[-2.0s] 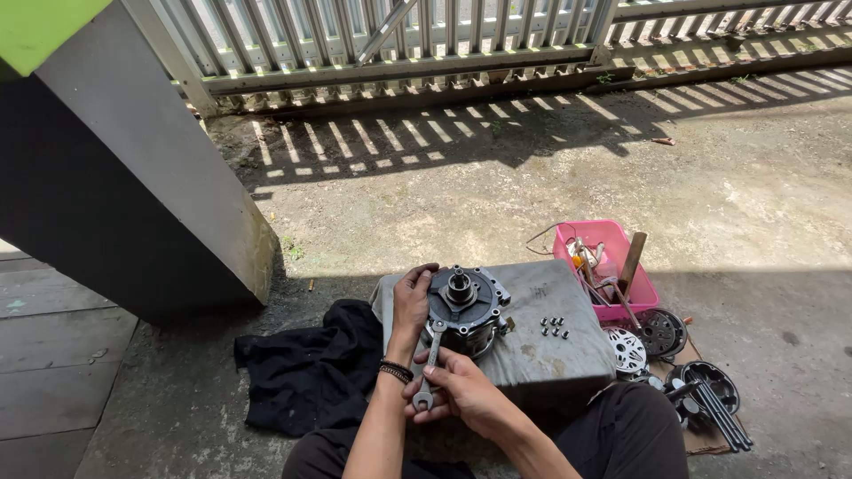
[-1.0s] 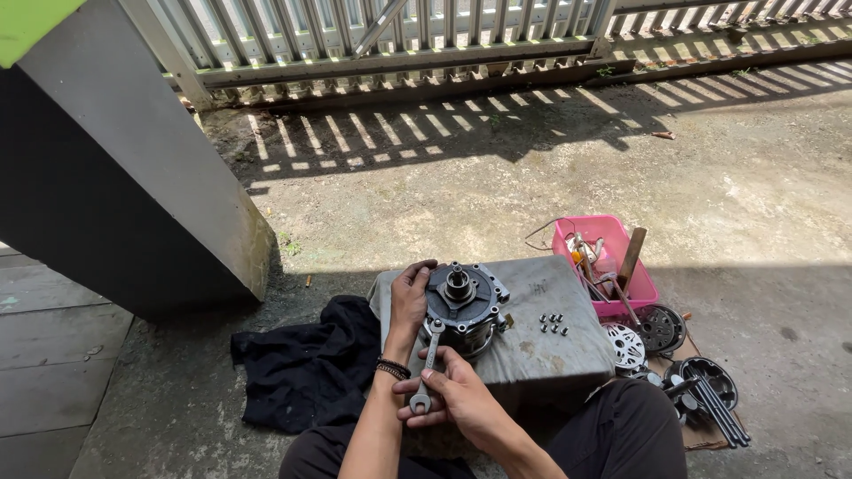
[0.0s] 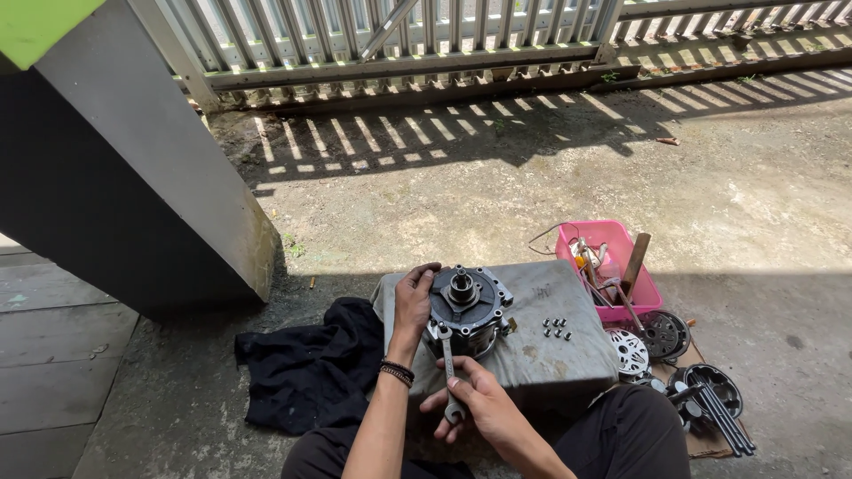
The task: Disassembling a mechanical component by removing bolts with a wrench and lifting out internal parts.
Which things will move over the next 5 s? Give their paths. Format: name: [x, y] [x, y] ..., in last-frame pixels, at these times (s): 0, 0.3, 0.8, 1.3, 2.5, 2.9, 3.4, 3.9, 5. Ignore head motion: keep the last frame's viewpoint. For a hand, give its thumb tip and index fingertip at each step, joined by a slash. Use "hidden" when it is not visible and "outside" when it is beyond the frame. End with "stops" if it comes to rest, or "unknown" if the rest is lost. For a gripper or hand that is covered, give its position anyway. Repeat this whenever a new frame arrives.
silver open-end wrench: [450, 373] [437, 370] [474, 347] [447, 372] [466, 369] [442, 373] [442, 366] [487, 347] [492, 339]
right hand: [453, 378]/[440, 366] [436, 375]/[426, 363] [482, 342]/[462, 352] [451, 378]/[439, 365] [476, 376]/[453, 368] [444, 375]/[434, 362] [442, 369]/[428, 358] [498, 354]/[471, 344] [500, 342]/[484, 335]

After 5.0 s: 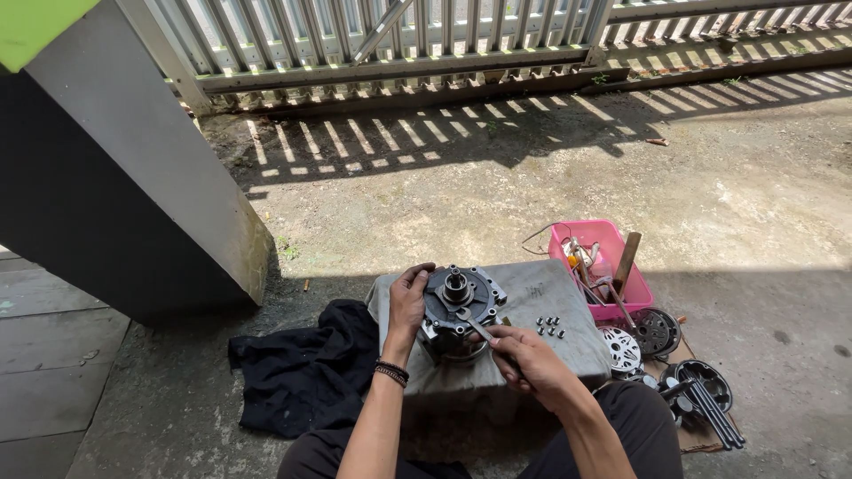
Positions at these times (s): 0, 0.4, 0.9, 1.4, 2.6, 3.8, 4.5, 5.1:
silver open-end wrench: [489, 338] [447, 369] [427, 365] [475, 363] [482, 353] [427, 363] [435, 373] [416, 362]
right hand: [497, 340]/[481, 334] [449, 374]/[436, 360] [423, 366]/[415, 357] [482, 361]/[453, 355] [489, 350]/[457, 347] [428, 355]/[411, 356] [437, 368]/[424, 362] [417, 358]/[405, 356]

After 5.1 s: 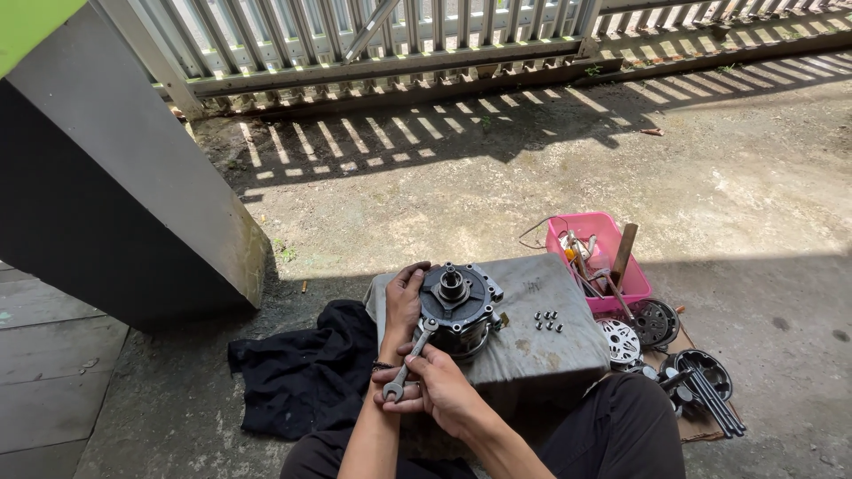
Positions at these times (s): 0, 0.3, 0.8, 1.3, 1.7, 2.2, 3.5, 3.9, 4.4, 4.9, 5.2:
silver open-end wrench: [411, 359] [457, 352] [435, 371] [412, 362] [419, 363] [415, 361] [432, 367] [454, 354] [450, 367] [428, 364] [453, 355]
right hand: [412, 355]/[400, 353] [457, 344]/[434, 347] [436, 367]/[423, 360] [411, 361]/[402, 356] [417, 360]/[404, 356] [415, 352]/[399, 352] [434, 365]/[423, 355] [453, 348]/[433, 349] [452, 368]/[438, 357] [428, 365]/[418, 357] [452, 350]/[431, 346]

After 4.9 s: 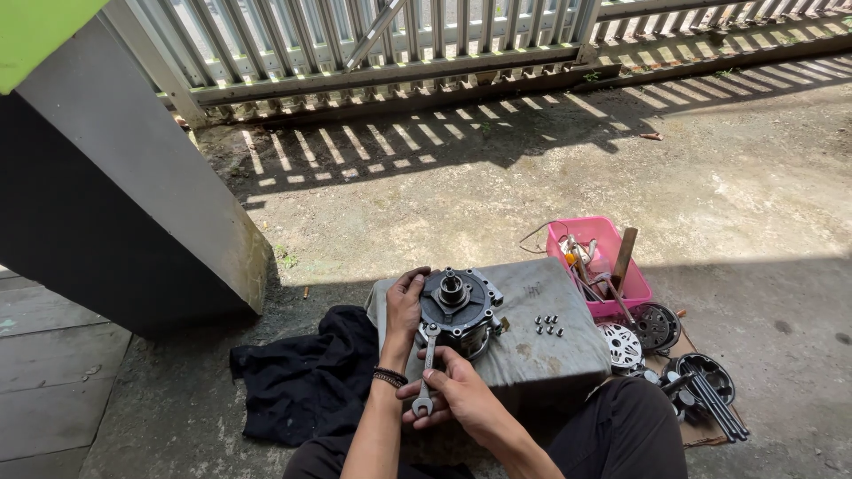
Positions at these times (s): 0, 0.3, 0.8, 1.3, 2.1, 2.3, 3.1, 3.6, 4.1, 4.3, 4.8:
silver open-end wrench: [427, 369] [453, 359] [449, 374] [434, 370] [466, 367] [446, 371] [475, 354] [436, 373] [418, 369] stops
right hand: [428, 369]/[418, 361] [452, 353]/[431, 350] [451, 376]/[440, 361] [435, 371]/[427, 357] [470, 364]/[442, 362] [448, 370]/[430, 356] [472, 346]/[450, 349] [436, 372]/[424, 359] [415, 366]/[409, 358] stops

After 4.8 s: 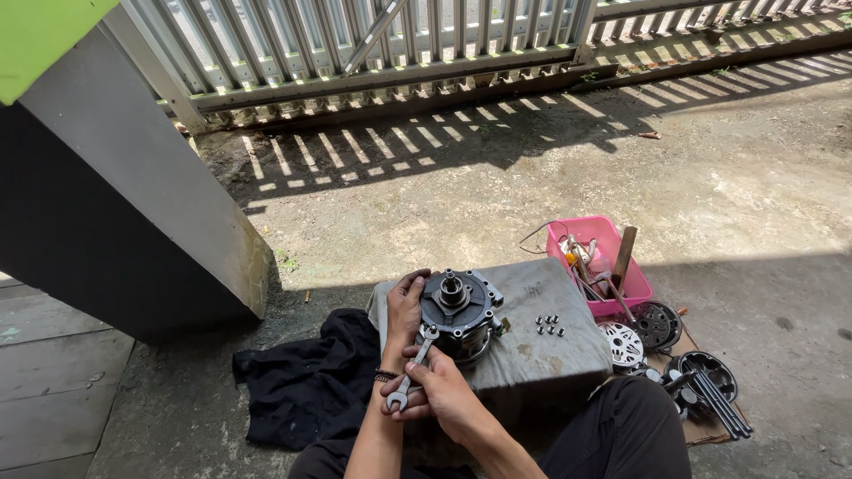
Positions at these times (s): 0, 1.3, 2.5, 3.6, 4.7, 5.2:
silver open-end wrench: [414, 367] [427, 368] [419, 365] [418, 367] [432, 376] [419, 367]
right hand: [412, 362]/[403, 355] [427, 363]/[412, 356] [421, 359]/[409, 354] [417, 363]/[407, 363] [433, 370]/[418, 367] [420, 364]/[407, 360]

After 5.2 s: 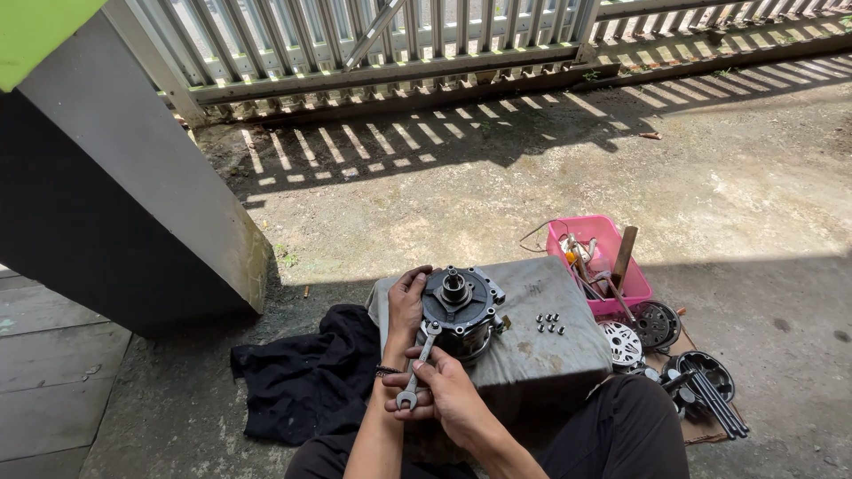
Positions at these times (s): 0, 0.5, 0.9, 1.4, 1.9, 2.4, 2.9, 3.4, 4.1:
silver open-end wrench: [419, 365] [460, 354] [452, 373] [419, 365] [466, 352] [435, 371] [413, 359] [464, 368] [421, 365]
right hand: [420, 361]/[407, 357] [457, 343]/[434, 351] [450, 362]/[428, 363] [421, 356]/[406, 358] [465, 339]/[442, 354] [437, 360]/[419, 358] [415, 347]/[401, 351] [466, 356]/[437, 358] [418, 358]/[406, 352]

